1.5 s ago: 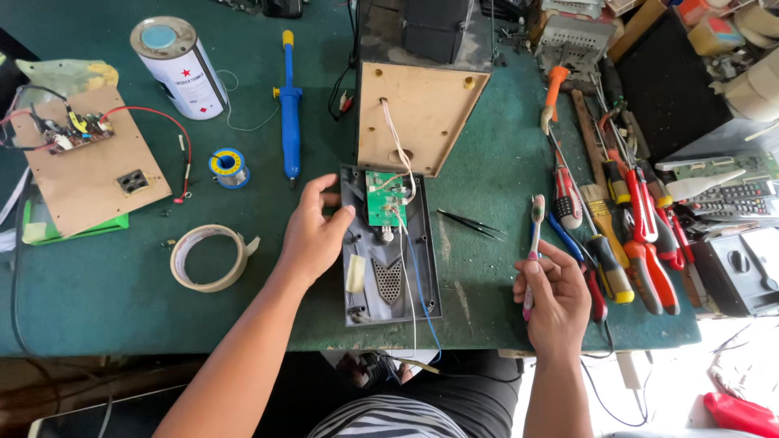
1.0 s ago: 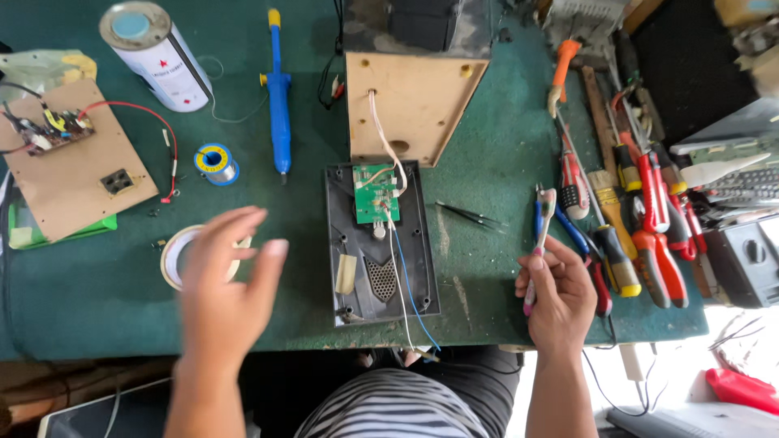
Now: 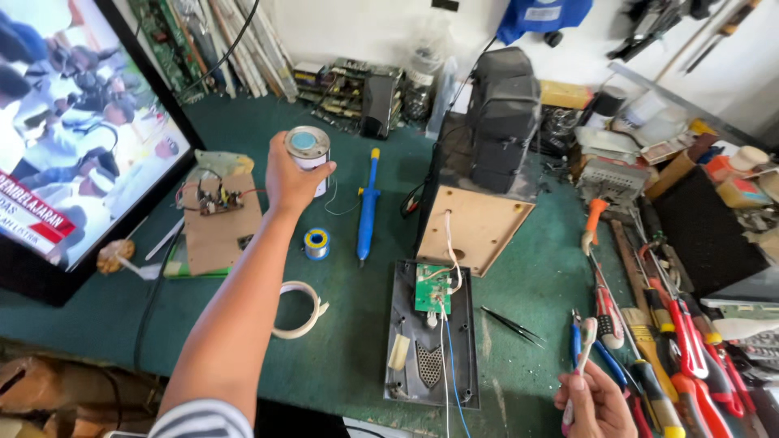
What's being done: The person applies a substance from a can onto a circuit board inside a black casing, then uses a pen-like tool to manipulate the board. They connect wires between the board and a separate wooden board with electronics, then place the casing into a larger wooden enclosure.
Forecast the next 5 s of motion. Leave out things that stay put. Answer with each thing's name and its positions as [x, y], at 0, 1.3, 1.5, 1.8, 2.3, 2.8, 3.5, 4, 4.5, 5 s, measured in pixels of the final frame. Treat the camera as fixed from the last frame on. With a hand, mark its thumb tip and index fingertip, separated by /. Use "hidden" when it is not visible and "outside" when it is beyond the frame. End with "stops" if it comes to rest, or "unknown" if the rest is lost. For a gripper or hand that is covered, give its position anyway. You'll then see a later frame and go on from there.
white metal can with blue cap: [309, 158] [410, 317] [412, 318] [416, 318] [420, 316] [422, 315] [422, 313] [382, 254] [321, 163] [321, 170]
white and pink toothbrush: [578, 371] [489, 365] [489, 367] [490, 367] [493, 366] [495, 363] [491, 361] [522, 361] [560, 416] [565, 423]
left hand: [333, 171]/[290, 141] [417, 346]/[411, 297] [423, 344]/[415, 298] [423, 343]/[424, 299] [427, 332]/[432, 297] [425, 331]/[433, 295] [425, 327]/[435, 294] [418, 280]/[368, 226] [354, 157]/[301, 134] [338, 163]/[258, 140]
right hand: [578, 381]/[585, 366] [495, 383]/[491, 369] [493, 383]/[489, 371] [494, 384]/[490, 372] [491, 380]/[488, 369] [495, 378]/[494, 368] [490, 375]/[489, 368] [520, 379]/[525, 365] [563, 435]/[565, 416] outside/[569, 426]

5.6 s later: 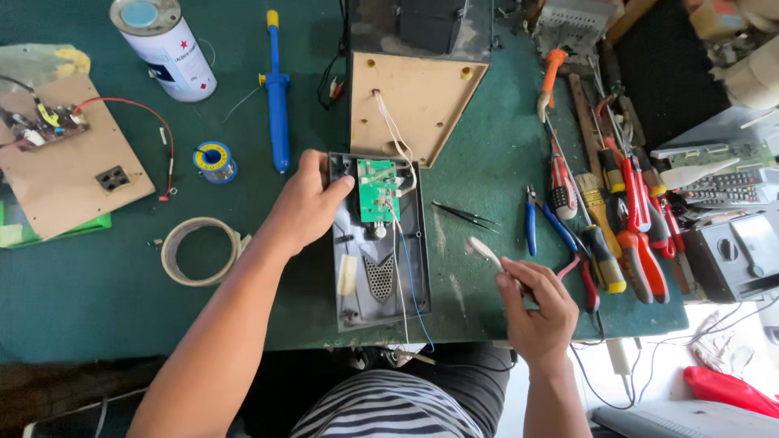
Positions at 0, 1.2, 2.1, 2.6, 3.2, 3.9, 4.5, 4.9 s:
white and pink toothbrush: [506, 270] [437, 198] [416, 197] [417, 195] [416, 200] [422, 197] [425, 200] [425, 184]
black plastic casing with green circuit board: [379, 240] [366, 192] [367, 185] [379, 180] [378, 197] [379, 196] [385, 190] [388, 189]
left hand: [348, 184]/[335, 180] [339, 173]/[333, 138] [335, 177]/[332, 142] [338, 172]/[334, 138] [326, 162]/[332, 137] [326, 161]/[335, 136] [324, 160]/[336, 135] [326, 166]/[335, 139]
right hand: [503, 281]/[505, 272] [435, 204]/[437, 199] [413, 204]/[415, 201] [417, 203]/[416, 200] [416, 204]/[421, 206] [420, 208]/[424, 209] [420, 209]/[427, 209] [423, 202]/[429, 203]

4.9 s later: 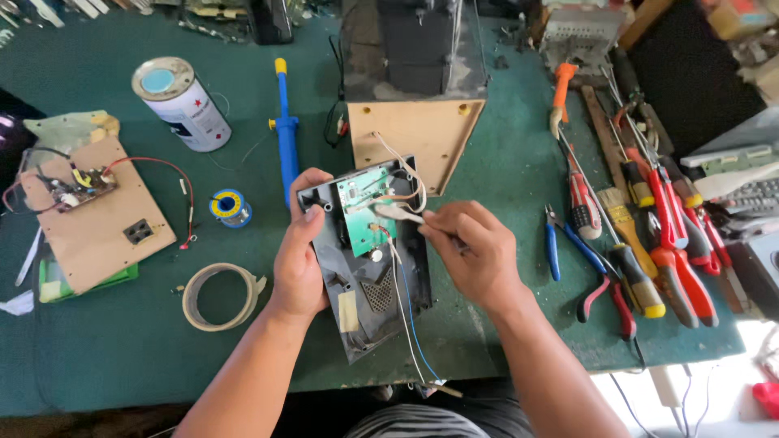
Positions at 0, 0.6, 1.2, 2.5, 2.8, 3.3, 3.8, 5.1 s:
white and pink toothbrush: [426, 221] [414, 236] [437, 222] [406, 257] [414, 253] [417, 239] [444, 234] [490, 218]
black plastic casing with green circuit board: [365, 258] [368, 263] [375, 266] [350, 276] [357, 279] [363, 276] [366, 275] [371, 271]
black tweezers: hidden hidden hidden hidden hidden hidden [473, 250] [489, 214]
right hand: [425, 240]/[432, 240] [414, 243]/[418, 244] [438, 230]/[444, 236] [417, 260]/[417, 262] [422, 257]/[422, 258] [424, 249]/[426, 253] [443, 242]/[448, 242] [492, 230]/[493, 220]

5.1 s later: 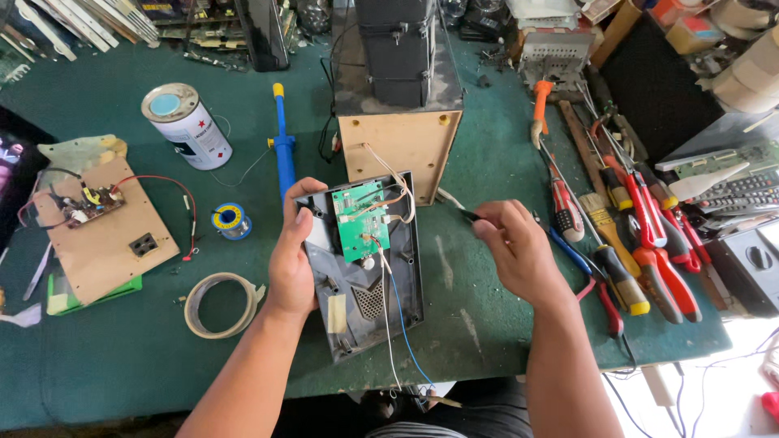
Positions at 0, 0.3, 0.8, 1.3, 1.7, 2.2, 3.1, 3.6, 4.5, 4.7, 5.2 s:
black plastic casing with green circuit board: [362, 266] [360, 269] [364, 271] [370, 262] [373, 245] [353, 231] [355, 239] [361, 240] stops
black tweezers: [475, 218] [506, 210] [519, 220] [515, 221] [442, 226] stops
left hand: [309, 220]/[325, 194] [309, 222]/[327, 195] [311, 224]/[327, 196] [311, 219]/[328, 192] [320, 187]/[336, 164] [302, 201]/[323, 173] [300, 200]/[327, 170] [305, 206]/[333, 179] stops
right hand: [477, 233]/[478, 223] [495, 223]/[485, 222] [482, 236]/[489, 224] [503, 235]/[501, 223] [405, 245]/[415, 226] [410, 238]/[420, 229] stops

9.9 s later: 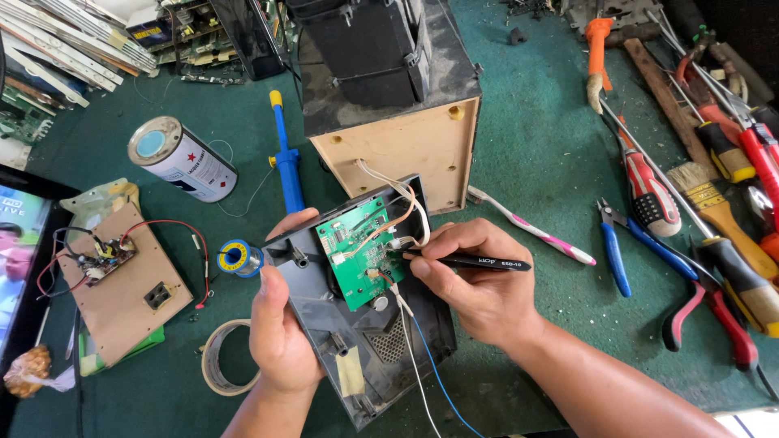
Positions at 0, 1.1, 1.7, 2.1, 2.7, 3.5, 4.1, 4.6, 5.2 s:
black plastic casing with green circuit board: [363, 298] [363, 298] [362, 300] [360, 301] [360, 302] [360, 302] [361, 310] [354, 312] [353, 318]
right hand: [419, 269]/[434, 265] [423, 266]/[440, 259] [422, 264]/[435, 258] [428, 265]/[444, 261] [423, 268]/[438, 262] [422, 269]/[435, 260] [429, 266]/[444, 258] [429, 264]/[443, 259] [438, 269]/[450, 258]

